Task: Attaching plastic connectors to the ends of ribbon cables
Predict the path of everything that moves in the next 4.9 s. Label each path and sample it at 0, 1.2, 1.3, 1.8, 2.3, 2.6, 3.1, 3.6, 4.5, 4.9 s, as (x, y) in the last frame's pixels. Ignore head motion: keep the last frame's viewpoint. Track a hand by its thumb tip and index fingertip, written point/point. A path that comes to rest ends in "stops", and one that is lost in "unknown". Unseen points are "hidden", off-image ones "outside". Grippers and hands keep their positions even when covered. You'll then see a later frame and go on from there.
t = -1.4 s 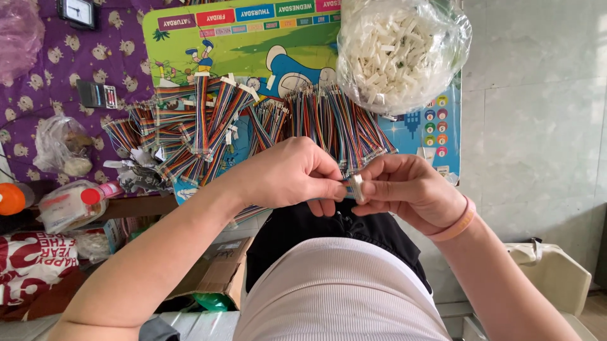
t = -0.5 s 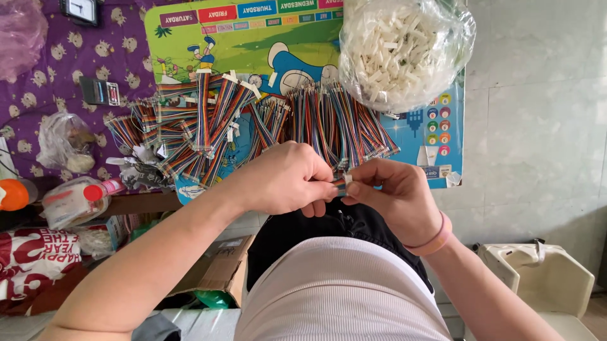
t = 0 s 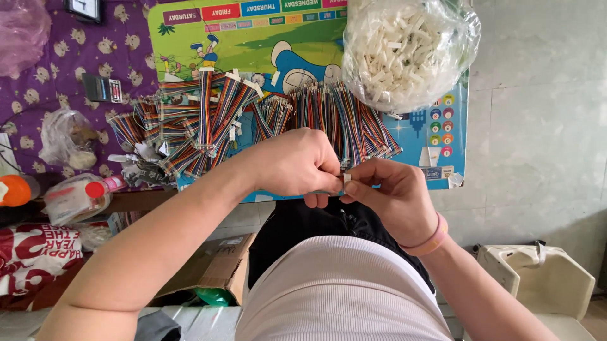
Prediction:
rainbow ribbon cable: (327, 188) (216, 117) stops
rainbow ribbon cable: hidden hidden hidden (343, 127) (342, 128) (352, 103) (324, 129) (317, 137) (317, 187) (317, 183)
handful of white plastic connectors: hidden hidden hidden (409, 115) (373, 196) (376, 200) (369, 212) (360, 218) (379, 175) (378, 173)
left hand: (337, 186)/(338, 202) (293, 122)/(294, 110) (336, 153)/(338, 140) (344, 130)/(349, 120) (342, 150)/(348, 156) (358, 168)/(365, 175) (325, 96)/(343, 97) (308, 80)/(325, 82) (351, 158)/(351, 164) (349, 155)/(352, 159)
right hand: (347, 185)/(346, 178) (373, 60)/(383, 50) (378, 52)/(390, 48) (402, 79)/(393, 97) (349, 169)/(349, 185) (350, 170)/(350, 180) (338, 187)/(343, 204) (334, 197)/(329, 204) (359, 133)/(357, 152) (360, 131)/(357, 149)

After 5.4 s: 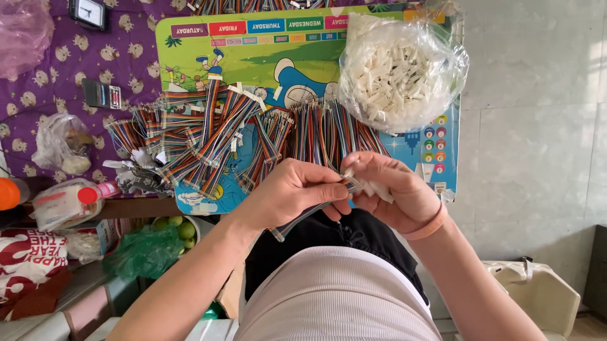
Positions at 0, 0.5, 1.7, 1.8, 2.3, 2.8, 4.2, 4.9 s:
rainbow ribbon cable: (313, 208) (306, 215) (289, 212) (289, 210) (295, 203) (314, 199) (210, 114) (210, 114)
rainbow ribbon cable: hidden hidden hidden hidden hidden hidden (354, 143) (401, 134)
white plastic connector: (348, 174) (346, 184) (355, 191) (354, 191) (353, 186) (350, 182) (260, 105) (260, 105)
handful of white plastic connectors: (374, 189) (381, 189) (391, 183) (391, 187) (387, 187) (376, 185) hidden hidden
left hand: (346, 195)/(350, 199) (351, 209)/(350, 215) (343, 204)/(341, 213) (340, 203)/(340, 211) (335, 195)/(336, 212) (343, 191)/(336, 212) (349, 159)/(352, 166) (335, 134)/(348, 139)
right hand: (360, 168)/(348, 162) (352, 195)/(345, 190) (362, 198)/(356, 185) (357, 198)/(354, 187) (354, 194)/(354, 182) (352, 188)/(351, 179) (370, 167)/(371, 173) (413, 201)/(407, 211)

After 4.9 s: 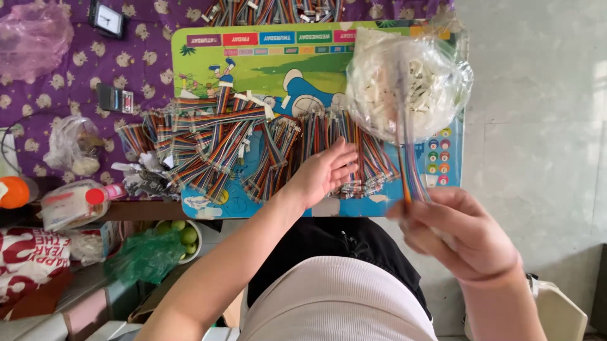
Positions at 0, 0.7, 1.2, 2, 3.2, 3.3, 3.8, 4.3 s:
rainbow ribbon cable: (406, 142) (350, 142) (335, 203) (330, 199) (323, 206) (323, 202) (319, 205) (315, 207)
handful of white plastic connectors: hidden (382, 227) (384, 215) (386, 196) (379, 197) (382, 195) (385, 191) (391, 206)
left hand: (341, 142)/(354, 147) (366, 151)/(375, 154) (376, 164)/(376, 173) (365, 173)/(362, 181) (363, 177)/(357, 187) (361, 177)/(357, 184) (357, 191)/(360, 197) (354, 195)/(356, 205)
right hand: (417, 208)/(411, 217) (351, 198)/(362, 220) (374, 146)/(365, 160) (369, 151)/(364, 166) (356, 154)/(350, 168) (363, 151)/(354, 159) (376, 171)/(354, 149) (365, 185)/(358, 181)

